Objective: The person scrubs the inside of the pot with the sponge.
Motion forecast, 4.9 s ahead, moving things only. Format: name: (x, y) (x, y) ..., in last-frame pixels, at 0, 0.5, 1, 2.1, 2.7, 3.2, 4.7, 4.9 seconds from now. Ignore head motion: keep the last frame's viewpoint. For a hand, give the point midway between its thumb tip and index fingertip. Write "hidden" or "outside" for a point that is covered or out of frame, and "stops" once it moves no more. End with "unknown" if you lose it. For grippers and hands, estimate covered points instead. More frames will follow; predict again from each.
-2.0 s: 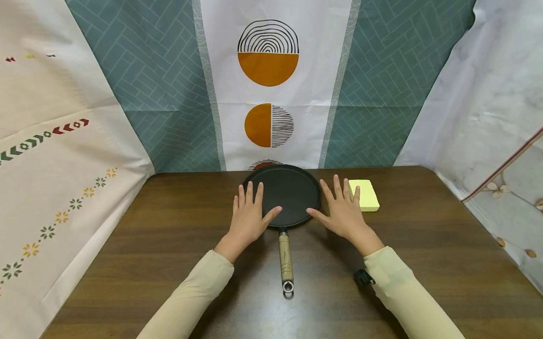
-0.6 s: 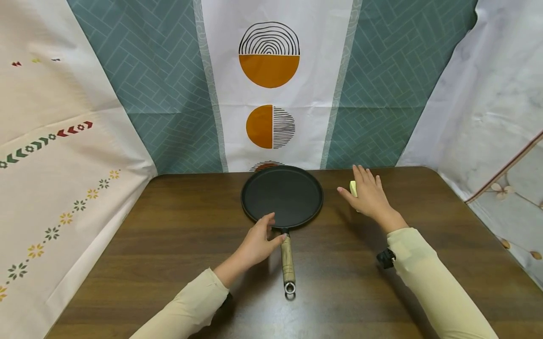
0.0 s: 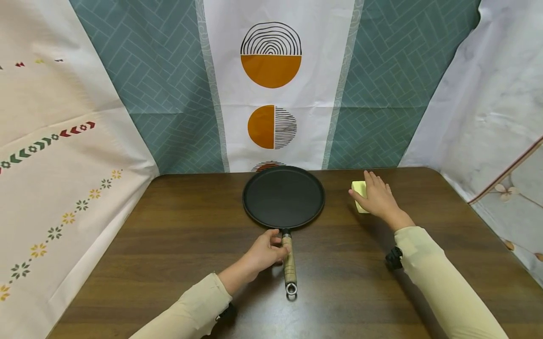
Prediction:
yellow sponge: (367, 196) (367, 196) (366, 197) (355, 191) (336, 185) (317, 185) (289, 199) (289, 200)
left hand: (281, 241) (284, 249) stops
right hand: (356, 180) (358, 189) (357, 193) (349, 189) (331, 184) (313, 184) (283, 203) (283, 205)

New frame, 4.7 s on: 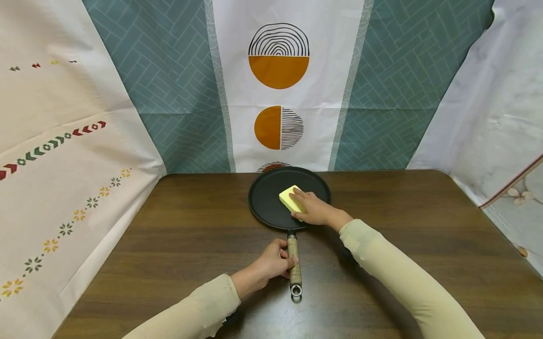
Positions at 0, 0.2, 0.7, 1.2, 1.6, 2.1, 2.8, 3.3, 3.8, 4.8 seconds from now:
yellow sponge: (295, 200) (295, 201) (295, 206) (292, 206) (287, 208) (279, 210) (270, 207) (268, 204) (266, 201) (266, 193)
right hand: (289, 204) (289, 206) (289, 210) (287, 211) (281, 213) (272, 214) (263, 211) unknown

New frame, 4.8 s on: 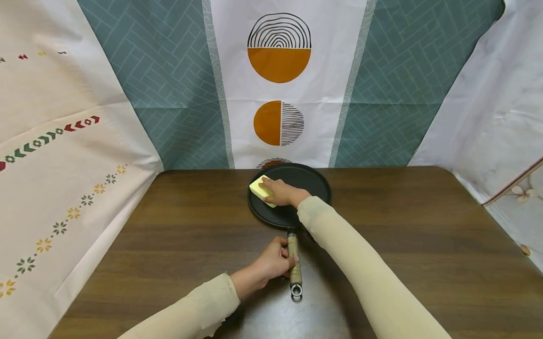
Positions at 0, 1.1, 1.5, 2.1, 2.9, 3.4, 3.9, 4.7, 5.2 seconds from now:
yellow sponge: (266, 190) (274, 182) (282, 179) (291, 179) (300, 178) (303, 179) (306, 181) (310, 183) (311, 186)
right hand: (258, 191) (266, 181) (273, 178) (283, 177) (292, 177) (295, 177) (298, 179) (303, 182) (303, 185)

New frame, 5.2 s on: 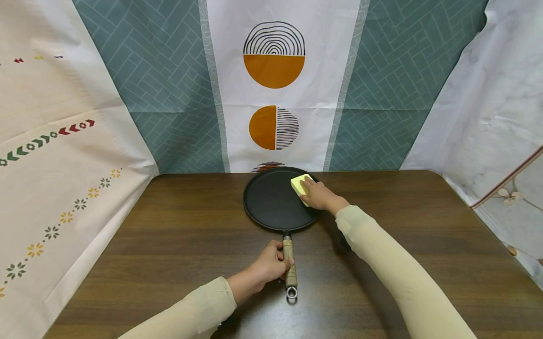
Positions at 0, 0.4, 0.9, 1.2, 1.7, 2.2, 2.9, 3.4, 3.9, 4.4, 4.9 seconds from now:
yellow sponge: (305, 189) (305, 191) (304, 196) (303, 197) (302, 198) (296, 200) (286, 202) (292, 196) (320, 185) (348, 184) (363, 190)
right hand: (298, 188) (298, 191) (298, 196) (297, 197) (295, 199) (287, 201) (277, 204) (284, 197) (312, 184) (341, 182) (357, 187)

